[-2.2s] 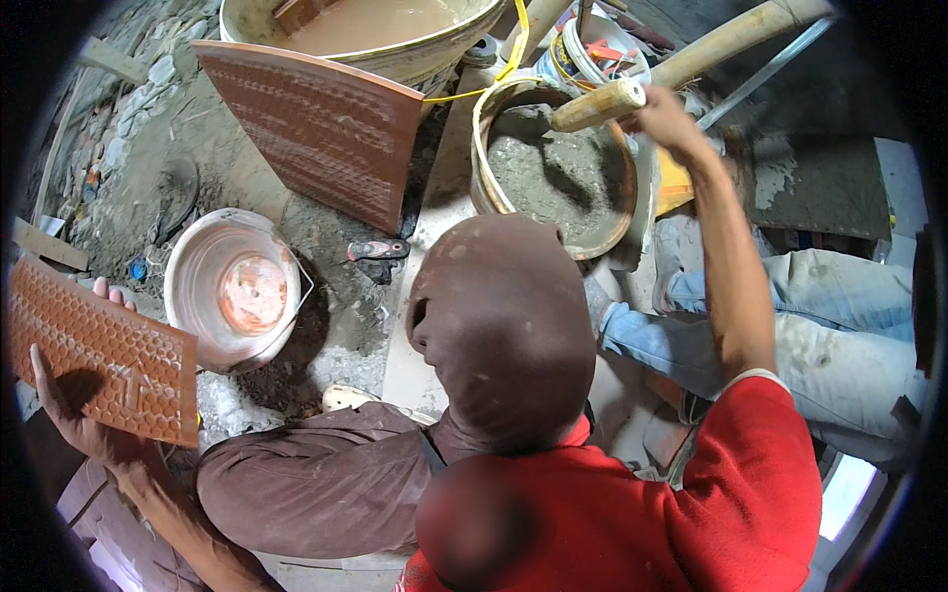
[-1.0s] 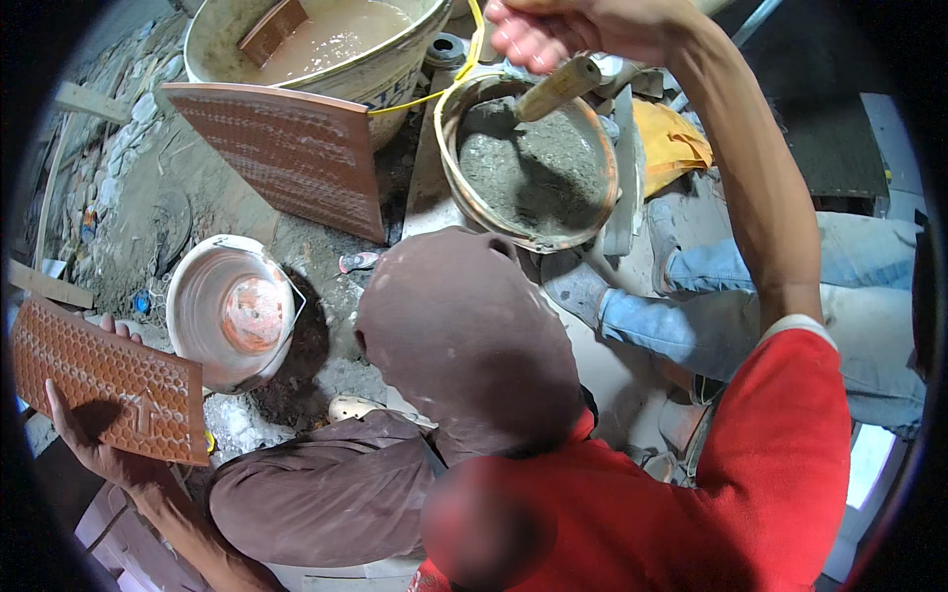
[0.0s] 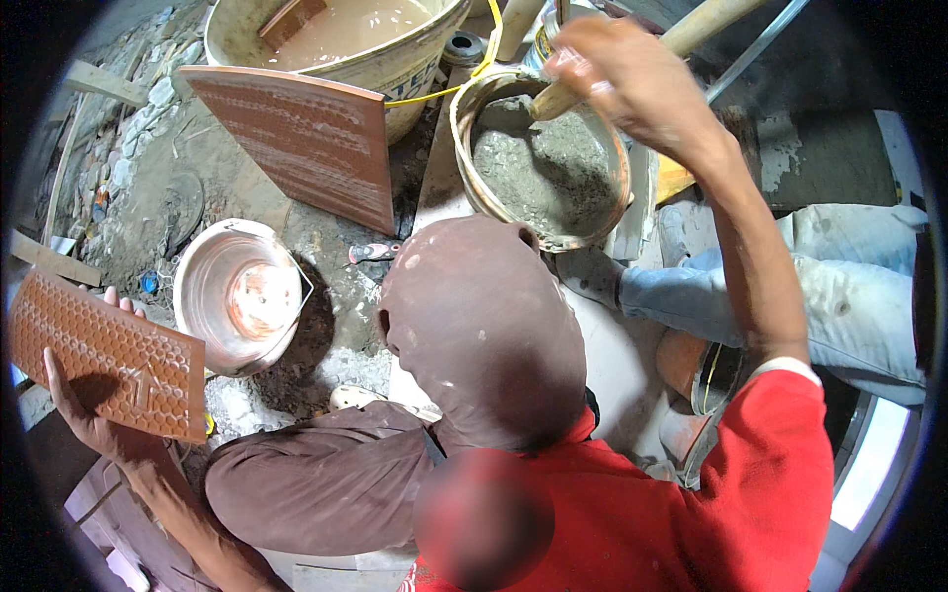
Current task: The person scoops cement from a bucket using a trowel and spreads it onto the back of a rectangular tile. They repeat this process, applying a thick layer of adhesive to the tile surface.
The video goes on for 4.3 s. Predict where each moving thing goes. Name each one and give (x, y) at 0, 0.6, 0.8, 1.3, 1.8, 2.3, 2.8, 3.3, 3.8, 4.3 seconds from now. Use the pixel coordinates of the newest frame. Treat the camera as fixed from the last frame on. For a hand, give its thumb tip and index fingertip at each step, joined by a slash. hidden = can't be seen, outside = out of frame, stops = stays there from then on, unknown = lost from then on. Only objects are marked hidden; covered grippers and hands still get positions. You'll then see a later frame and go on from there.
small rectangular terracotta tile: (107, 355) (109, 355) (113, 351) (114, 349) (109, 357) (109, 348) (113, 339) (133, 304) (139, 289) (127, 292)
wooden-handled trowel: (530, 114) (595, 106) (594, 138) (634, 163) (598, 197) (596, 207) (600, 213) hidden hidden hidden
left hand: (61, 360)/(80, 306) (59, 363)/(86, 298) (64, 353)/(91, 290) (66, 360)/(93, 295) (65, 362)/(91, 295) (64, 345)/(97, 290) (67, 336)/(104, 284) (108, 285)/(117, 234) (93, 259)/(144, 229) (84, 258)/(134, 242)
right hand: (572, 68)/(573, 53) (650, 112)/(662, 111) (637, 154)/(653, 153) (670, 190)/(687, 198) (635, 226)/(647, 227) (632, 236)/(641, 233) (640, 245)/(650, 237) (636, 216)/(636, 213) (626, 190)/(632, 174) (626, 180)/(631, 178)

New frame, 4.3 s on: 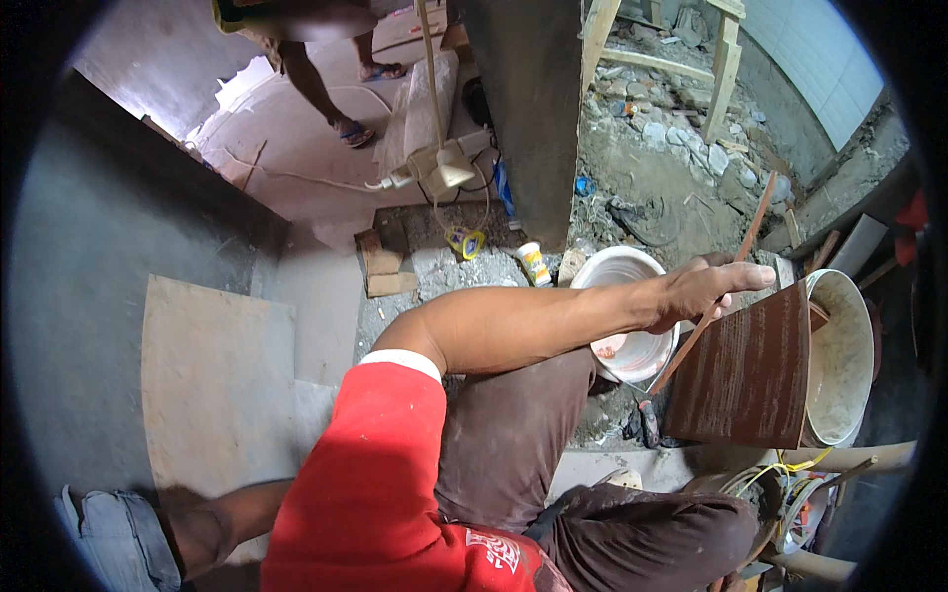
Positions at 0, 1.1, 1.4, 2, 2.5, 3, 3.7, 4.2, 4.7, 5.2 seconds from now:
small rectangular terracotta tile: (721, 289) (730, 323) (728, 339) (730, 361) (752, 396) (755, 388) (722, 381) (694, 359) (677, 338) (676, 342)
wooden-handled trowel: hidden (697, 588) (720, 565) (779, 539) (784, 388) (782, 420) (778, 381) (818, 388) (772, 340) (774, 340)
left hand: (767, 274)/(746, 297) (745, 242)/(772, 309) (752, 258)/(767, 325) (760, 277)/(770, 345) (778, 297)/(819, 330) (769, 252)/(818, 309) (733, 259)/(778, 314) (694, 257)/(749, 320) (680, 265)/(736, 309) (670, 250)/(732, 305)
right hand: (722, 576)/(721, 579) outside outside/(710, 590) (747, 590)/(756, 570) (767, 448)/(794, 430) (761, 482)/(784, 462) (807, 451)/(786, 471) (847, 453)/(850, 460) (832, 387)/(849, 398) (840, 378)/(852, 404)

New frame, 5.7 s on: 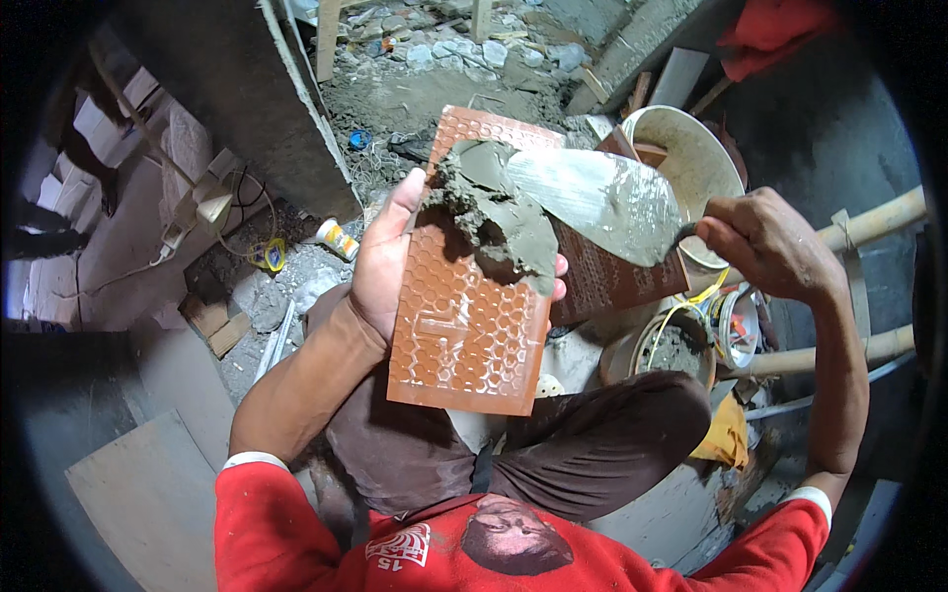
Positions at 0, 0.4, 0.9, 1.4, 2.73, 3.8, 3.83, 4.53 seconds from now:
small rectangular terracotta tile: (478, 262) (436, 245) (426, 237) (435, 232) (508, 288) (471, 240) (473, 239) (454, 244)
wooden-handled trowel: (622, 207) (766, 347) (687, 385) (668, 383) (593, 176) (622, 186) (625, 185) (601, 216)
left hand: (431, 170)/(542, 203) (378, 174)/(456, 174) (403, 183)/(456, 179) (416, 183)/(463, 178) (437, 191)/(526, 189) (393, 173)/(495, 159) (396, 173)/(497, 160) (387, 167)/(493, 161)
right hand: (709, 228)/(728, 239) (788, 383)/(797, 397) (699, 409)/(706, 421) (675, 404)/(684, 414) (622, 282)/(639, 256) (746, 232)/(724, 283) (745, 231)/(724, 285) (715, 270)/(708, 334)

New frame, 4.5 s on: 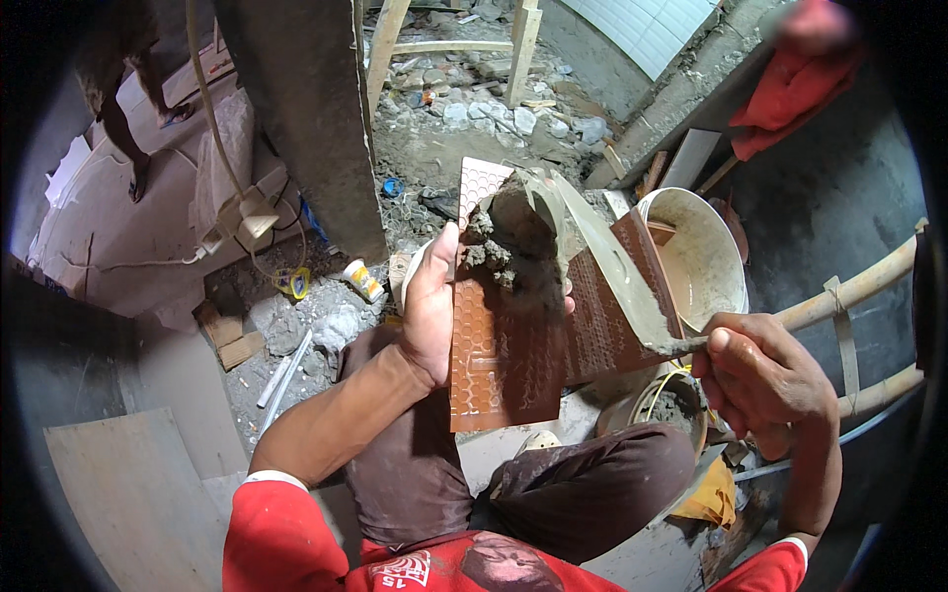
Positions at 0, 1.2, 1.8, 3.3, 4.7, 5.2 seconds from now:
small rectangular terracotta tile: (510, 299) (505, 305) (497, 304) (517, 292) (487, 291) (478, 280)
wooden-handled trowel: (630, 289) (614, 260) (596, 309) (673, 240) (607, 251) (649, 225)
left hand: (463, 225)/(549, 234) (465, 237)/(550, 249) (440, 228)/(510, 224) (458, 232)/(555, 247) (423, 217)/(510, 221) (412, 212)/(489, 205)
right hand: (713, 332)/(706, 383) (711, 298)/(737, 294) (690, 345)/(717, 340) (745, 272)/(752, 297) (684, 342)/(680, 291) (716, 326)/(723, 299)

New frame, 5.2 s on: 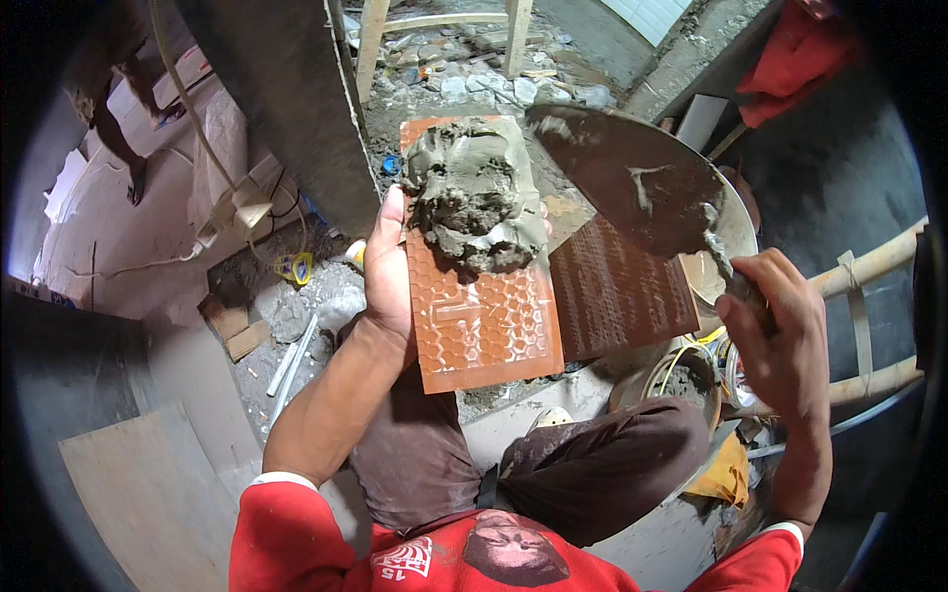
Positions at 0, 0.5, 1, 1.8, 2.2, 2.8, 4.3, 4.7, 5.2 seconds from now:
small rectangular terracotta tile: (478, 255) (491, 259) (492, 258) (488, 254) (481, 264) (378, 227) (434, 254) (507, 269) (501, 277)
wooden-handled trowel: (659, 192) (616, 280) (581, 311) (605, 239) (610, 234) (708, 433) (707, 417) (679, 297) (564, 328)
left hand: (404, 187)/(487, 176) (414, 192)/(476, 175) (420, 190)/(486, 177) (415, 184)/(485, 174) (406, 186)/(457, 176) (346, 188)/(353, 173) (401, 195)/(439, 185) (448, 183)/(517, 183) (403, 193)/(474, 182)
right hand: (733, 303)/(741, 274) (699, 318)/(682, 352) (670, 361)/(690, 364) (710, 295)/(725, 295) (718, 277)/(735, 276) (726, 460)/(733, 468) (731, 463)/(728, 465) (718, 392)/(731, 361) (628, 356)/(630, 325)

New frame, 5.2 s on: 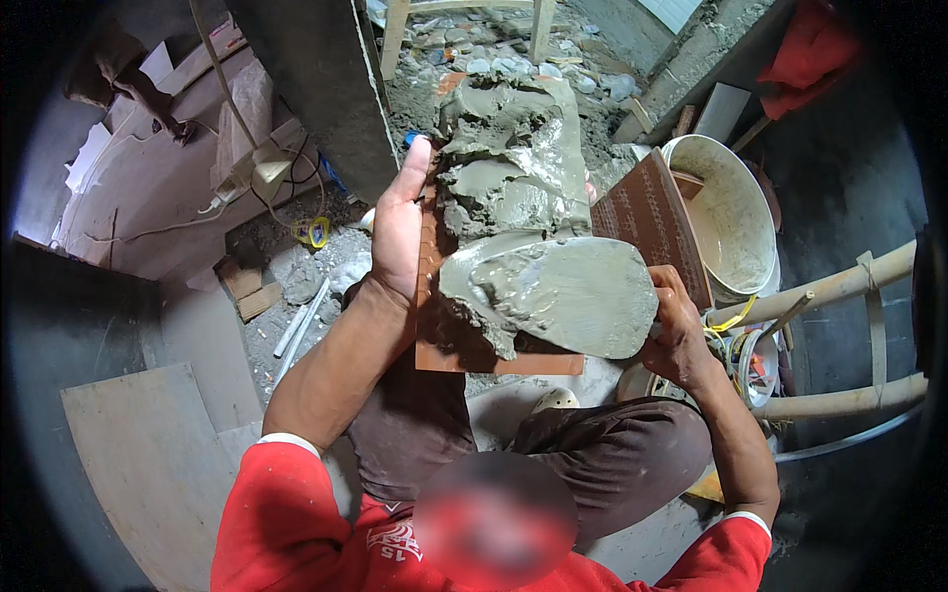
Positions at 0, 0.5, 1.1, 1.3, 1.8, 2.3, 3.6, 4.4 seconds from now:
small rectangular terracotta tile: (504, 225) (498, 202) (500, 199) (492, 194) (487, 196) (488, 196) (501, 207) (497, 201)
wooden-handled trowel: (570, 293) (703, 241) (605, 234) (637, 239) (619, 279) (657, 280) (631, 174) (719, 302)
left hand: (412, 140)/(480, 130) (407, 123)/(479, 108) (426, 127)/(492, 116) (418, 125)/(482, 113) (408, 125)/(480, 112) (405, 118)/(474, 106) (426, 140)/(482, 122) (406, 137)/(458, 129)
right hand: (636, 328)/(638, 293) (721, 343)/(730, 303) (704, 263)/(723, 258) (741, 262)/(754, 264) (711, 313)/(727, 321) (748, 325)/(765, 329) (699, 231)/(706, 262) (758, 328)/(771, 313)

